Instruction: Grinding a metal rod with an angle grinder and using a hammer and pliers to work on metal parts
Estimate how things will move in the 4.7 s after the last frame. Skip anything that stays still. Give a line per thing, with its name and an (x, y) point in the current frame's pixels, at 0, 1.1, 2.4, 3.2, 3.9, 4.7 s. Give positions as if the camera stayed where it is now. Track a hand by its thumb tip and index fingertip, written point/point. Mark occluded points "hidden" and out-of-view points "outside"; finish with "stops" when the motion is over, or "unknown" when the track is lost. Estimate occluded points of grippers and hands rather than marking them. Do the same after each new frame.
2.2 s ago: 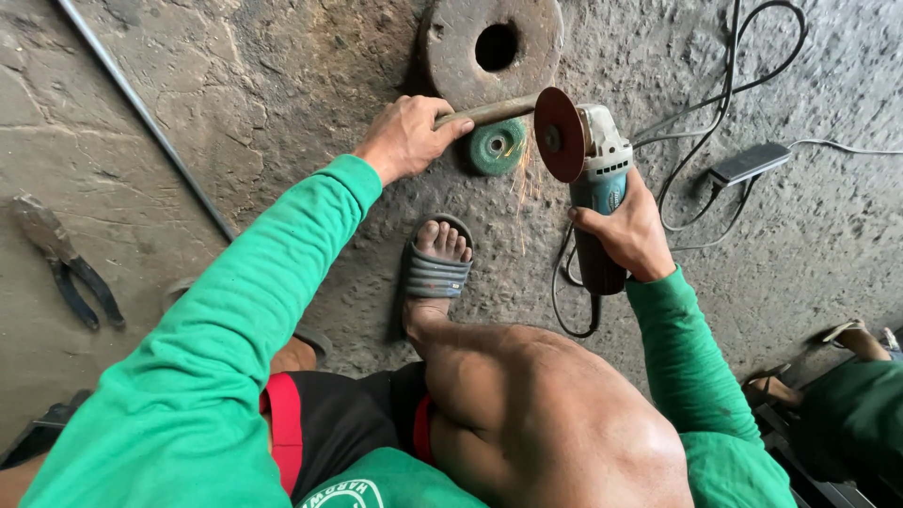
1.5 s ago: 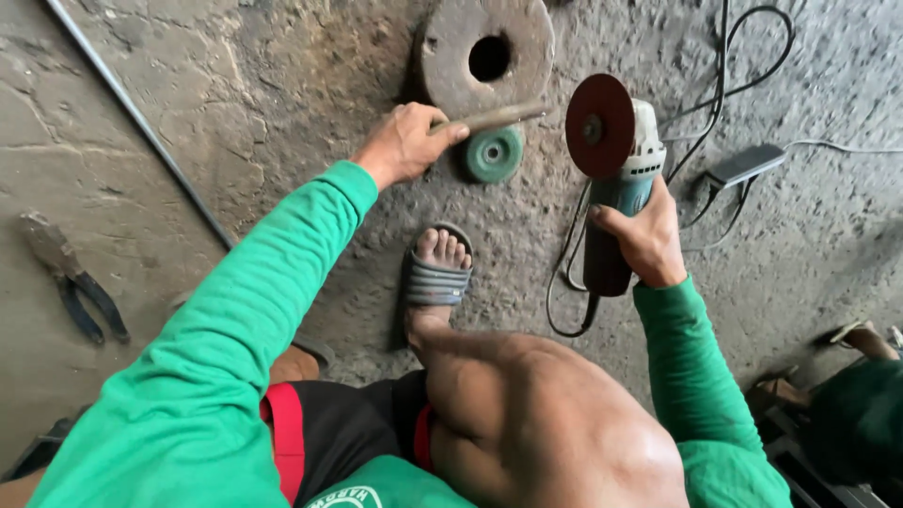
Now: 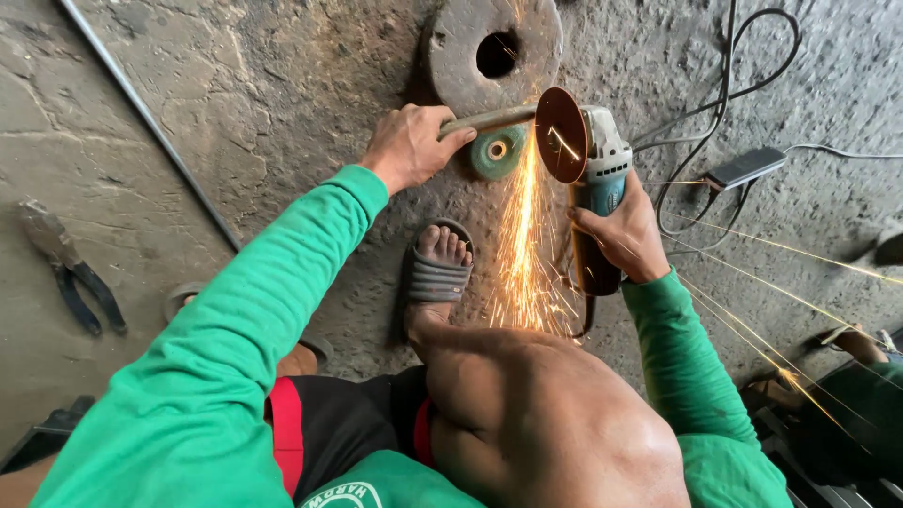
right hand: (559, 215)/(590, 185) (561, 199)/(591, 166) (571, 220)/(602, 189) (559, 217)/(590, 188) (568, 203)/(596, 171) (557, 201)/(588, 170)

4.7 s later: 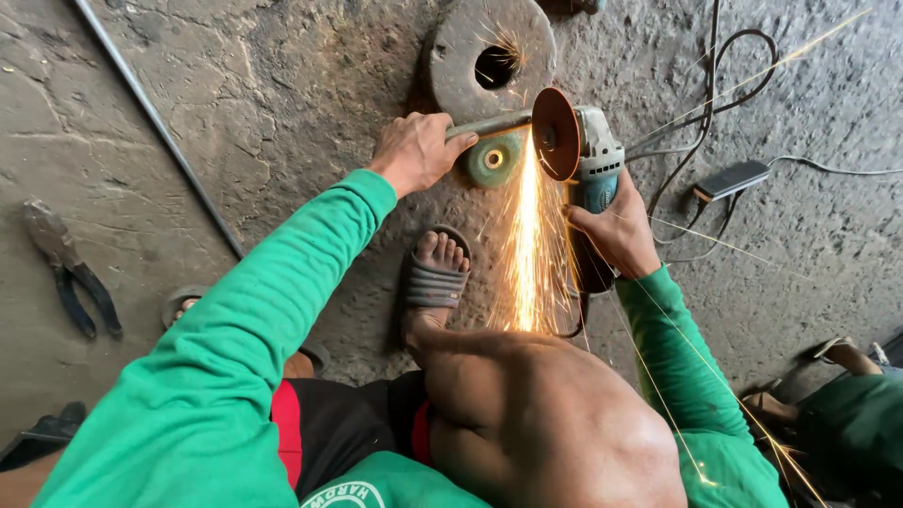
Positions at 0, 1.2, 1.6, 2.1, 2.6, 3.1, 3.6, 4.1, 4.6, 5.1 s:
angle grinder with red disc: (594, 190) (593, 194) (591, 202) (601, 223) (590, 210) (590, 206) (593, 191) stops
right hand: (553, 204)/(582, 175) (560, 214)/(583, 186) (561, 221)/(589, 194) (570, 238)/(600, 216) (562, 228)/(590, 202) (557, 222)/(584, 196) (562, 210)/(592, 179) (555, 206)/(584, 175) stops

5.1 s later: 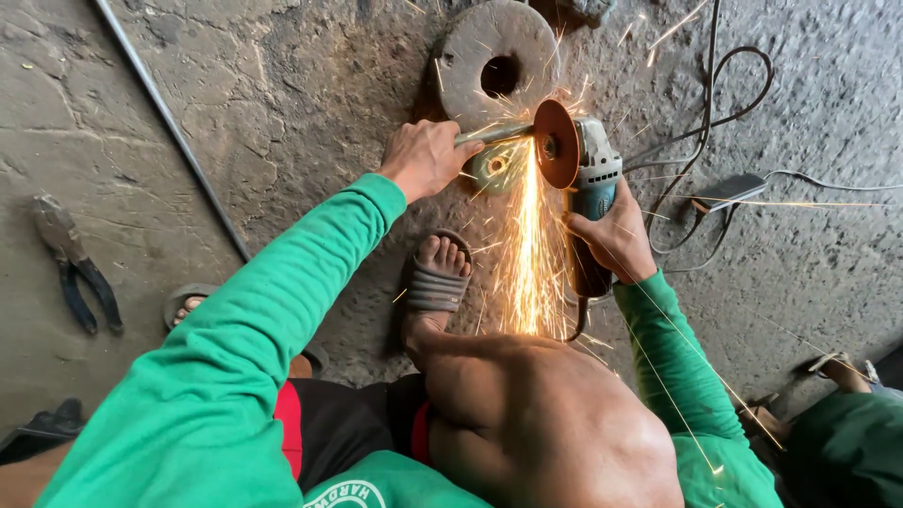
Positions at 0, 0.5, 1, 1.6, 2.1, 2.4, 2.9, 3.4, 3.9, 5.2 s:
angle grinder with red disc: (594, 199) (585, 216) (599, 229) (588, 213) (589, 208) (592, 196) (591, 193) (589, 191) (590, 196) (645, 232)
short metal pipe: (488, 134) (490, 134) (490, 132) (485, 129) (484, 130) (486, 129) (485, 130) (484, 129) (485, 131) (374, 65)
left hand: (481, 142)/(452, 150) (481, 141)/(454, 149) (474, 145)/(445, 145) (474, 138)/(446, 148) (478, 137)/(447, 147) (478, 137)/(446, 148) (474, 134)/(445, 148) (475, 136)/(445, 150) (478, 138)/(444, 150) (385, 102)/(364, 97)
right hand: (556, 219)/(580, 187) (557, 237)/(586, 212) (568, 244)/(596, 217) (556, 229)/(586, 200) (552, 224)/(578, 197) (555, 213)/(583, 184) (555, 214)/(583, 187) (554, 214)/(582, 184) (552, 214)/(578, 184) (622, 231)/(639, 221)

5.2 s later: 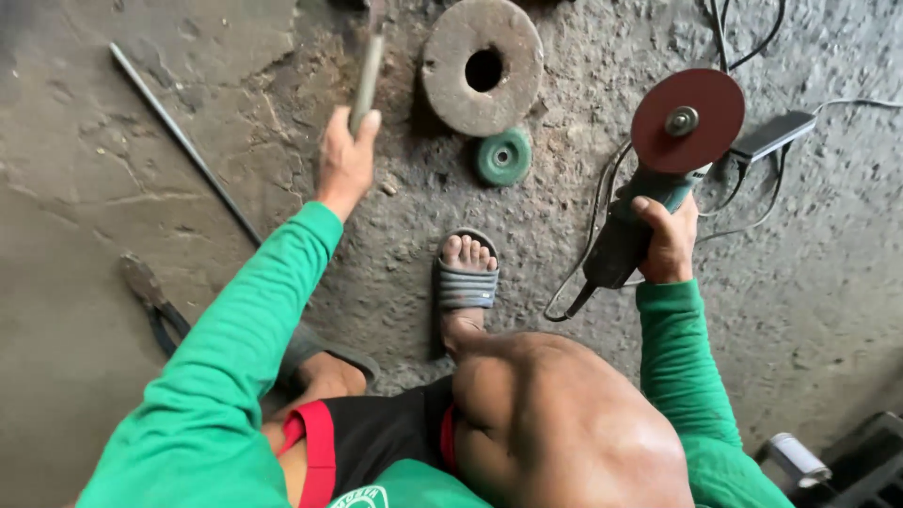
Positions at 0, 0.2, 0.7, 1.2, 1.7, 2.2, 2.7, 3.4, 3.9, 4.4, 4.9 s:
angle grinder with red disc: (653, 195) (661, 193) (639, 152) (628, 137) (662, 87) (621, 107) (600, 146) (626, 105) stops
short metal pipe: (365, 90) (401, 124) stops
black-handled pliers: (155, 305) (155, 305) (155, 305) (155, 305) (155, 305) (158, 305) (161, 304) (170, 261) (187, 234) (234, 246) (290, 247)
left hand: (380, 121)/(362, 121) (426, 150)/(405, 118) (574, 234)/(539, 208) (589, 236)/(564, 192) (387, 156)/(380, 144) (219, 192)/(201, 195) (179, 308)/(136, 307) (179, 302)/(169, 283) (184, 288)/(181, 268) (231, 302)/(230, 286) (276, 293)/(266, 277)
right hand: (630, 198)/(650, 186) (643, 194)/(652, 187) (623, 153)/(625, 148) (614, 146)/(618, 150) (632, 93)/(649, 94) (611, 110)/(631, 96) (580, 148)/(602, 138) (489, 246)/(497, 225) (513, 252)/(519, 235) (483, 151)/(484, 133) (440, 277)/(440, 263)

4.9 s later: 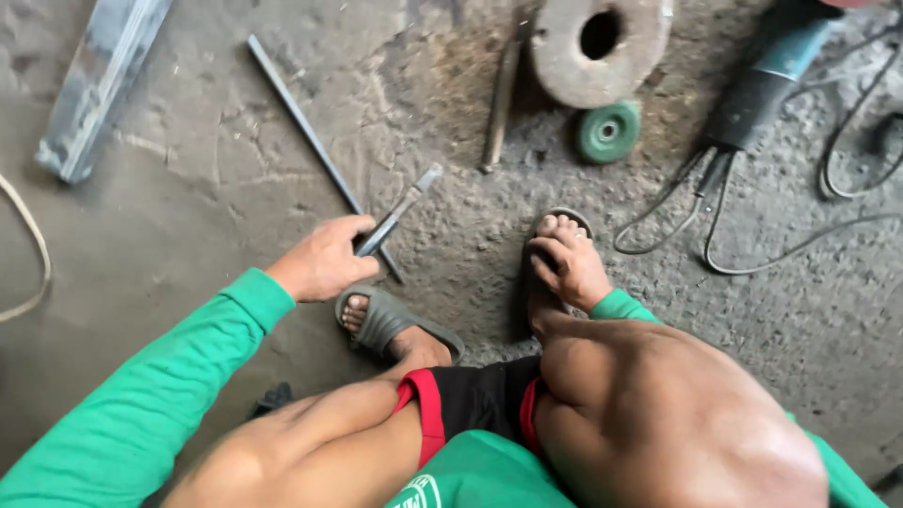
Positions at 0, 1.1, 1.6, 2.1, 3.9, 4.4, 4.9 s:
black-handled pliers: (391, 222) (321, 249) (317, 252) (151, 291) (362, 225) (641, 152) (651, 120)
thick round metal block with center hole: (601, 34) outside outside (564, 71) (586, 64) stops
left hand: (379, 264)/(370, 250) (328, 286)/(316, 286) (322, 292)/(310, 289) (198, 289)/(202, 280) (365, 265)/(357, 264) (605, 205)/(591, 196) (613, 189)/(600, 181)
right hand: (532, 255)/(532, 240) (599, 74)/outside outside (559, 122)/(551, 56) outside (787, 137)/(787, 123) (798, 132)/(792, 119)

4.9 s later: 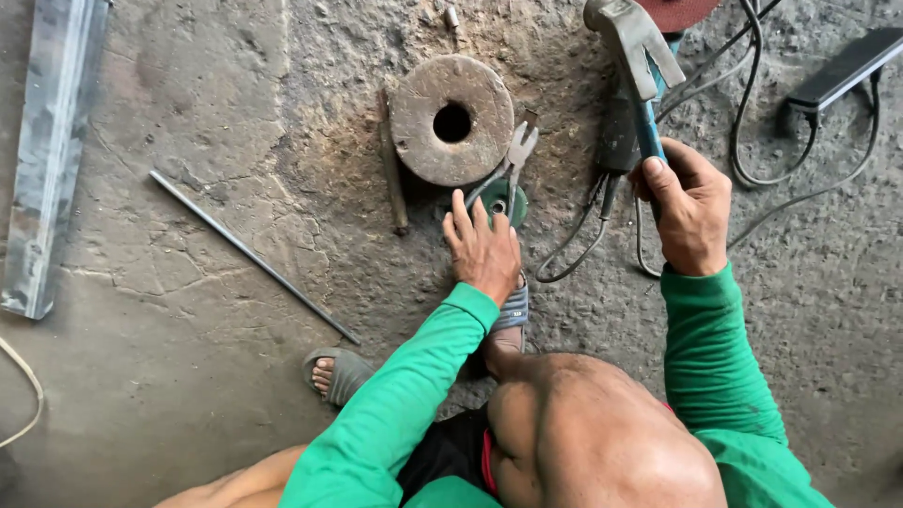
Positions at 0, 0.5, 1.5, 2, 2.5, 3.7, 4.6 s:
black-handled pliers: (508, 172) (510, 169) (521, 167) (518, 169) (398, 163) (381, 135) (392, 189)
blue-handled claw hammer: (649, 137) (635, 150) (623, 157) (621, 152) (600, 148) (551, 143) (485, 188)
small metal piece: (529, 117) (529, 117) (529, 117) (526, 109) (453, 129) (407, 103) hidden
left hand: (512, 229)/(498, 224) (502, 217)/(496, 214) (540, 216)/(526, 209) (532, 212)/(509, 200) (368, 203)/(360, 161) (357, 187)/(342, 153) (387, 229)/(384, 215)
right hand: (645, 160)/(642, 146) (634, 173)/(628, 163) (622, 182)/(613, 177) (620, 181)/(612, 175) (601, 183)/(591, 176) (552, 185)/(548, 179) (499, 220)/(501, 203)

